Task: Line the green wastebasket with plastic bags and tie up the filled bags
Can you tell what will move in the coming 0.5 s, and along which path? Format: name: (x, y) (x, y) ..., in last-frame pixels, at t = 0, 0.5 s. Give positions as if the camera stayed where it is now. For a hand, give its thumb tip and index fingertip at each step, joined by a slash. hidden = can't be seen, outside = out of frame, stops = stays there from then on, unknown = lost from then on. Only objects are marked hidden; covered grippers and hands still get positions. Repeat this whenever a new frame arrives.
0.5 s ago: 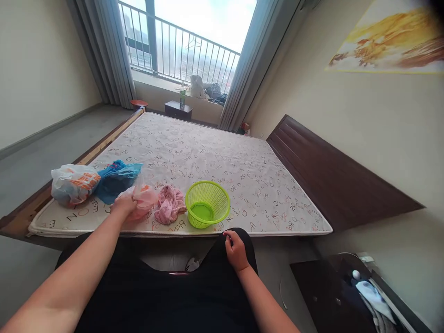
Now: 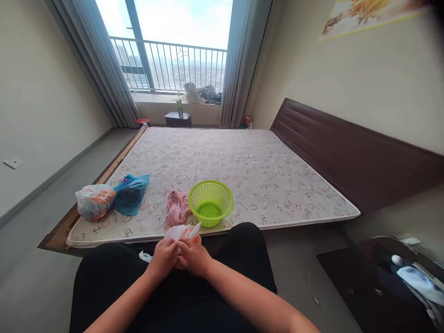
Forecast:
right hand: (178, 260)/(175, 244) (188, 243)/(185, 242)

